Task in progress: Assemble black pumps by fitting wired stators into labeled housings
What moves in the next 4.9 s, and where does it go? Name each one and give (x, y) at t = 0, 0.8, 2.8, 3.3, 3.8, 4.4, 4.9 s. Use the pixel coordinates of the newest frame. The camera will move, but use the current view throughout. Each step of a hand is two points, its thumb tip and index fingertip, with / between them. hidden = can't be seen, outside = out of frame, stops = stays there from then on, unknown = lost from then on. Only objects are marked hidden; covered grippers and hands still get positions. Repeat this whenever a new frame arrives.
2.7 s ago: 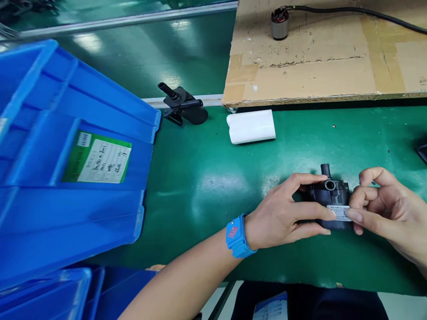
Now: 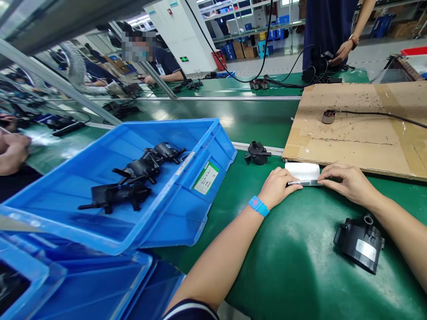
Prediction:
black pump housing: (258, 154) (258, 154) (378, 271) (373, 267) (380, 231) (366, 208) (370, 260)
left hand: (302, 189)/(299, 181) (303, 188)/(300, 182) (426, 247)/(408, 227) (424, 242)/(402, 224) (386, 196)/(373, 197) (370, 202)/(371, 203) outside/(406, 233)

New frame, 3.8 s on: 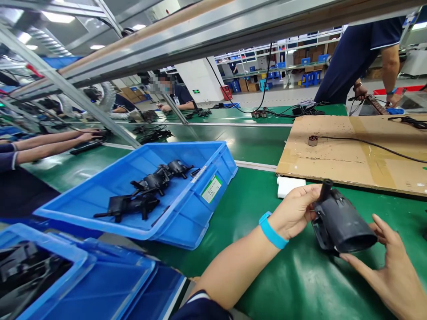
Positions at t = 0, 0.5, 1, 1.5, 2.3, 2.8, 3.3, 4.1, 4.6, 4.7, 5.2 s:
black pump housing: (342, 223) (336, 209) (337, 244) (345, 269) (348, 265) (341, 266) (343, 267) (343, 267) (340, 268) (342, 268) (304, 219)
small printed label: hidden (390, 221) (406, 225) (400, 254) (363, 262) (357, 281) (350, 276) (350, 278) (348, 283) (348, 284) (306, 226)
left hand: (330, 189)/(330, 195) (328, 198)/(329, 199) (347, 208)/(342, 212) (348, 240)/(345, 238) (356, 288)/(344, 229) (345, 307)/(345, 243) (343, 297)/(346, 288) (342, 298)/(344, 285) (343, 295)/(361, 284) (349, 297)/(362, 285) (312, 245)/(315, 224)
right hand: (348, 251)/(377, 218) (386, 239)/(421, 212) (400, 246)/outside (412, 269)/(415, 232) (363, 253)/(362, 222) (359, 265)/(358, 235) (354, 266)/(354, 236) (353, 270)/(354, 237) (384, 251)/(383, 243) (376, 248)/(375, 239) (332, 234)/(329, 208)

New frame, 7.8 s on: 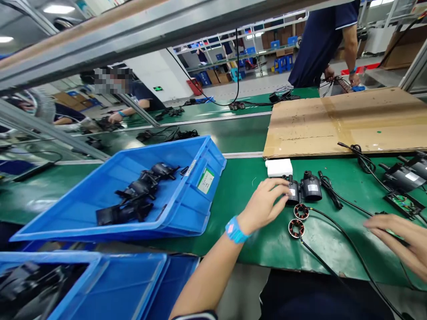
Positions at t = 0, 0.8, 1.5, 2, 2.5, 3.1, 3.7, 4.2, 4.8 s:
black pump housing: (311, 188) (309, 164) (319, 199) (321, 200) (323, 203) (312, 188) stops
black pump housing: (290, 191) (290, 191) (290, 191) (290, 191) (290, 191) (288, 191) (274, 204) (290, 223) (301, 226)
copper-wound stator with cable and control box: (296, 228) (296, 228) (296, 228) (296, 228) (296, 228) (296, 228) (296, 231) (304, 218) (304, 226)
copper-wound stator with cable and control box: (302, 212) (310, 215) (334, 194) (327, 200) (324, 201) (321, 190) hidden hidden hidden
left hand: (288, 201)/(294, 199) (322, 178)/(309, 155) (345, 217)/(320, 187) (339, 215)/(316, 190) (326, 219)/(324, 181) (289, 207)/(292, 183) (273, 214)/(272, 197) (299, 234)/(283, 206) (315, 236)/(300, 212)
right hand: (364, 231)/(353, 226) (311, 227)/(302, 204) (328, 210)/(334, 187) (322, 218)/(322, 189) (325, 210)/(321, 199) (322, 185)/(324, 187) (305, 240)/(290, 221) (308, 226)/(304, 207) (306, 229)/(300, 213)

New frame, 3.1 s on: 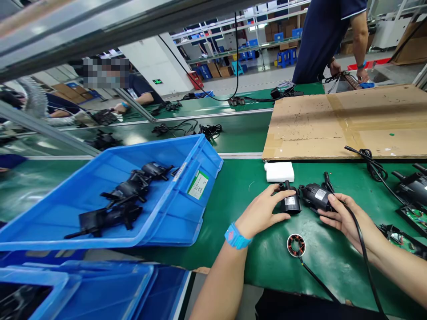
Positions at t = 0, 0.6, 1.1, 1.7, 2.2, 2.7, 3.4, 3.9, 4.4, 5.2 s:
black pump housing: (289, 201) (273, 215) (291, 239) (304, 244) (301, 235) (304, 214) (303, 206) (303, 206) (303, 206) (310, 208)
small printed label: (290, 202) hidden hidden hidden hidden (304, 212) (304, 208) (304, 208) (304, 208) hidden
copper-wound stator with cable and control box: (296, 245) (297, 247) (308, 240) (307, 246) (302, 234) (312, 219) (312, 216) (312, 216) (312, 216) hidden
left hand: (290, 220)/(294, 193) (272, 227)/(272, 208) (302, 254)/(284, 221) (320, 259)/(303, 229) (304, 257)/(304, 223) (305, 202)/(320, 198) (392, 280)/(389, 232) (408, 280)/(389, 229) (287, 208)/(315, 182) (296, 193)/(328, 186)
right hand: (329, 196)/(330, 197) (308, 258)/(292, 237) (313, 252)/(309, 229) (311, 255)/(304, 233) (317, 251)/(307, 235) unknown

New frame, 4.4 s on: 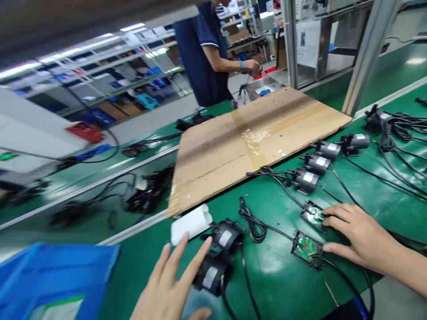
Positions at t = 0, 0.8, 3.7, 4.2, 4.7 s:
left hand: (193, 289)/(206, 244) (191, 269)/(236, 228) (165, 195)/(161, 188) (160, 191)/(157, 186) (154, 209)/(150, 203)
right hand: (323, 241)/(322, 226) (310, 229)/(315, 233) unknown

